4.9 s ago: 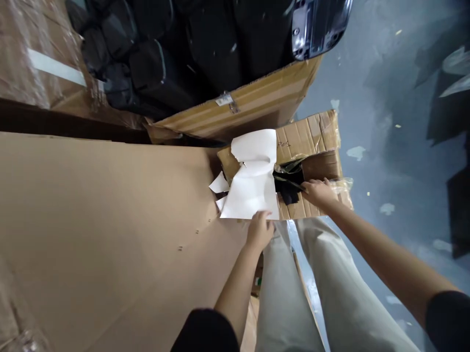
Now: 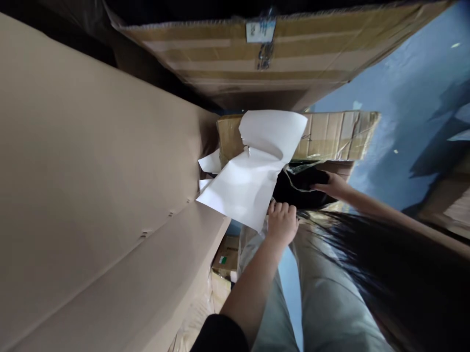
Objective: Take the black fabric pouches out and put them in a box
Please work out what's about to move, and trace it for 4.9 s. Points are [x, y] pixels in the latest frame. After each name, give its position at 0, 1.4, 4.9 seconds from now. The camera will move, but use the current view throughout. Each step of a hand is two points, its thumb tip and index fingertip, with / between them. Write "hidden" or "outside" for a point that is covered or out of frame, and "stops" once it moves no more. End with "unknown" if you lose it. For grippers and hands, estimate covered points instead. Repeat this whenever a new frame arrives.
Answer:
bundle of black fabric pouches: [303, 187] [319, 183] hidden
left hand: [298, 219]/[294, 214] [301, 193]/[305, 169] unknown
right hand: [315, 185]/[315, 181] [328, 197]/[336, 170] unknown

